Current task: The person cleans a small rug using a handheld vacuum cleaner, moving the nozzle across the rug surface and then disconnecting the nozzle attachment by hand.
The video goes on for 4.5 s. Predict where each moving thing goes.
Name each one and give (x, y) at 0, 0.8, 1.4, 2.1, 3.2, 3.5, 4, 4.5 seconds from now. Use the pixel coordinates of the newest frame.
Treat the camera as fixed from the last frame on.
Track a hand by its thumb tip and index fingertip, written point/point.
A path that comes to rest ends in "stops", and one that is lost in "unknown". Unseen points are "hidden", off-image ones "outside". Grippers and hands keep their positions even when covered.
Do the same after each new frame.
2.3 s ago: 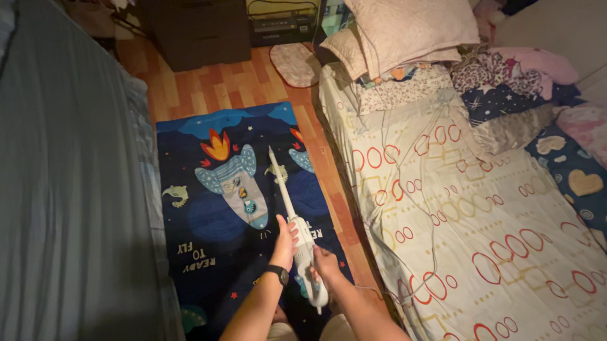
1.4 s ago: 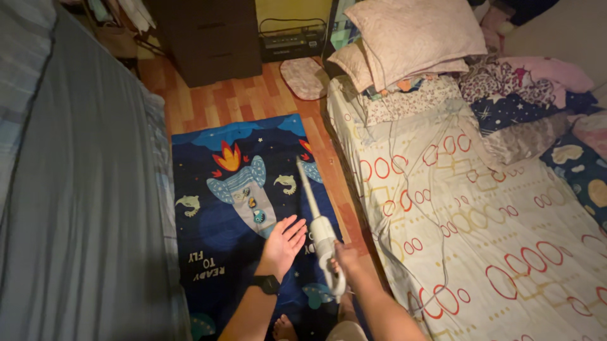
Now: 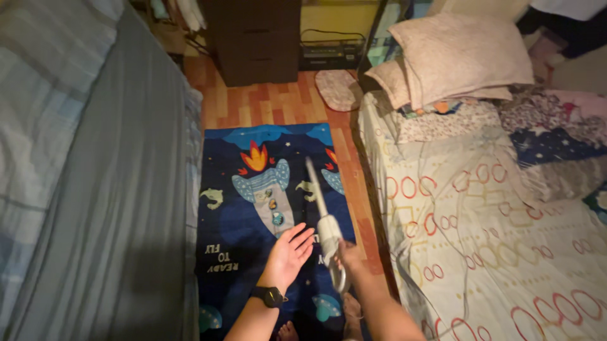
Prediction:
white handheld vacuum cleaner: (329, 232) (332, 205) (308, 173) (295, 179) (287, 163) (266, 177) (246, 176) (241, 174)
left hand: (291, 230)/(303, 224) (290, 185)/(302, 182) (296, 140)/(306, 140) (290, 141)/(300, 143) (254, 136)/(267, 139) (243, 136)/(255, 139) (222, 133)/(235, 136) (202, 132)/(215, 135)
right hand: (337, 234)/(334, 240) (341, 208)/(337, 217) (318, 173)/(317, 184) (305, 180)/(303, 184) (292, 165)/(293, 170) (268, 178)/(267, 183) (250, 171)/(253, 174) (240, 174)/(245, 178)

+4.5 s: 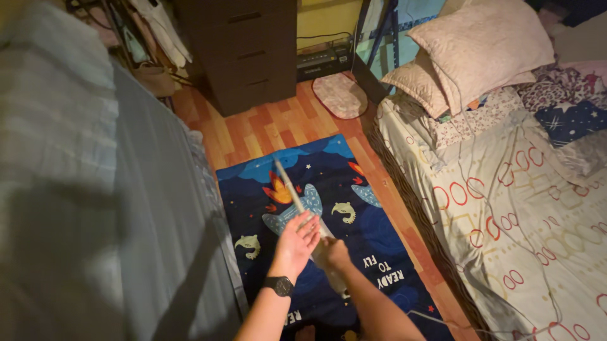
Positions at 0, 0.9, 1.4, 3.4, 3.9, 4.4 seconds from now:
white handheld vacuum cleaner: (321, 237) (291, 254) (298, 248) (284, 261) (341, 290) (311, 260)
left hand: (297, 217)/(308, 214) (281, 235)/(293, 229) (283, 233)/(296, 227) (283, 250)/(295, 242) (339, 278)/(348, 271) (305, 260)/(315, 254)
right hand: (322, 239)/(325, 239) (288, 257)/(289, 253) (299, 259)/(300, 255) (295, 265)/(297, 258) (358, 302)/(357, 295) (322, 269)/(319, 267)

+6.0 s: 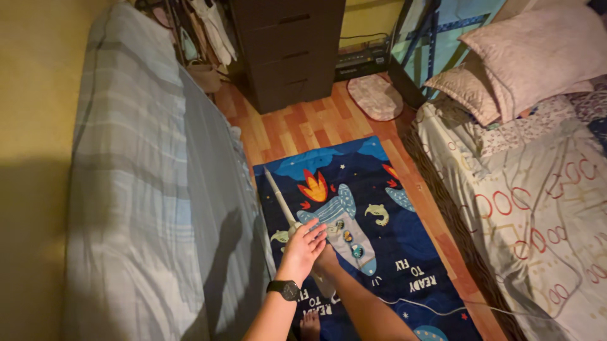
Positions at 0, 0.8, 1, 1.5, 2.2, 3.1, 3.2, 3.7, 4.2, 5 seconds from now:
white handheld vacuum cleaner: (305, 242) (343, 260) (330, 269) (351, 261) (333, 260) (362, 278) (367, 280) (400, 284) (396, 297) (428, 286)
left hand: (305, 226)/(316, 221) (332, 237)/(341, 234) (345, 240)/(354, 237) (349, 240)/(357, 238) (339, 238)/(348, 236) (361, 242)/(370, 241) (367, 244)/(376, 243) (389, 256)/(397, 255) (395, 268)/(402, 265) (403, 278)/(410, 275)
right hand: (318, 257)/(323, 251) (353, 267)/(351, 267) (344, 275)/(339, 280) (360, 268)/(358, 266) (330, 271)/(334, 269) (374, 287)/(370, 285) (378, 288)/(373, 287) (412, 296)/(407, 293) (412, 310)/(406, 310) (445, 294)/(438, 294)

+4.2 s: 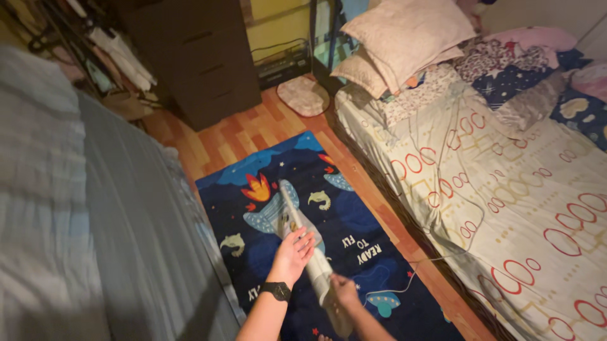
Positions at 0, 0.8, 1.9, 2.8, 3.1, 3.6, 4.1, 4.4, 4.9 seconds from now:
white handheld vacuum cleaner: (317, 265) (342, 247) (335, 260) (305, 221) (294, 230) (292, 229) (295, 224) (306, 239) (335, 256)
left hand: (295, 233)/(304, 230) (302, 239)/(311, 237) (315, 239)/(325, 237) (283, 197)/(292, 197) (282, 194)/(291, 194) (280, 193)/(289, 193) (283, 194)/(293, 195) (291, 202)/(300, 202) (315, 226)/(325, 226)
right hand: (331, 272)/(328, 275) (355, 251)/(353, 254) (341, 269)/(339, 279) (311, 225)/(314, 227) (302, 235)/(303, 237) (301, 235)/(297, 239) (302, 220)/(299, 224) (315, 246)/(317, 247) (347, 270)/(343, 271)

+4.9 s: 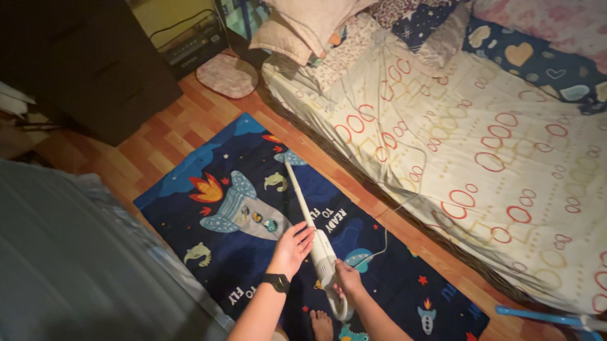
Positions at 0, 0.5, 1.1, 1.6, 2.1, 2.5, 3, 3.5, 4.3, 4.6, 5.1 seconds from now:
white handheld vacuum cleaner: (322, 248) (311, 235) (313, 236) (317, 239) (314, 256) (331, 247) (331, 255) (332, 252) (340, 245) (325, 256) (319, 242)
left hand: (296, 227)/(305, 224) (287, 225)/(296, 221) (282, 213)/(291, 209) (289, 224)/(298, 220) (289, 229)/(297, 226) (297, 242)/(306, 237) (318, 263)/(323, 261) (314, 245)/(326, 245) (306, 255)/(314, 249) (301, 256)/(310, 250) (292, 260)/(301, 252)
right hand: (337, 259)/(333, 260) (325, 244)/(320, 245) (328, 244)/(323, 250) (331, 243)/(326, 246) (332, 262)/(327, 267) (344, 253)/(341, 254) (347, 262)/(343, 262) (336, 274)/(335, 257) (353, 259)/(354, 243) (337, 273)/(333, 257) (329, 260)/(327, 244)

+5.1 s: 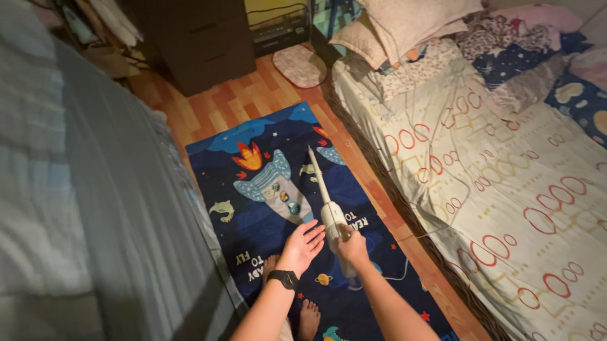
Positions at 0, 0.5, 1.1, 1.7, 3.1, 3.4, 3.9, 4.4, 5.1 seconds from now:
white handheld vacuum cleaner: (334, 221) (304, 245) (311, 239) (302, 241) (257, 242) (245, 232) (240, 230) (241, 220) (270, 279)
left hand: (305, 225)/(316, 222) (288, 224)/(296, 221) (285, 228)/(295, 226) (277, 231)/(286, 227) (232, 241)/(242, 235) (225, 243)/(235, 236) (212, 247)/(222, 239) (216, 246)/(228, 238) (254, 254)/(263, 249)
right hand: (338, 238)/(340, 225) (313, 256)/(314, 242) (323, 257)/(324, 243) (311, 259)/(310, 245) (270, 264)/(270, 245) (257, 248)/(259, 233) (249, 245)/(250, 235) (251, 240)/(251, 224) (287, 292)/(282, 274)

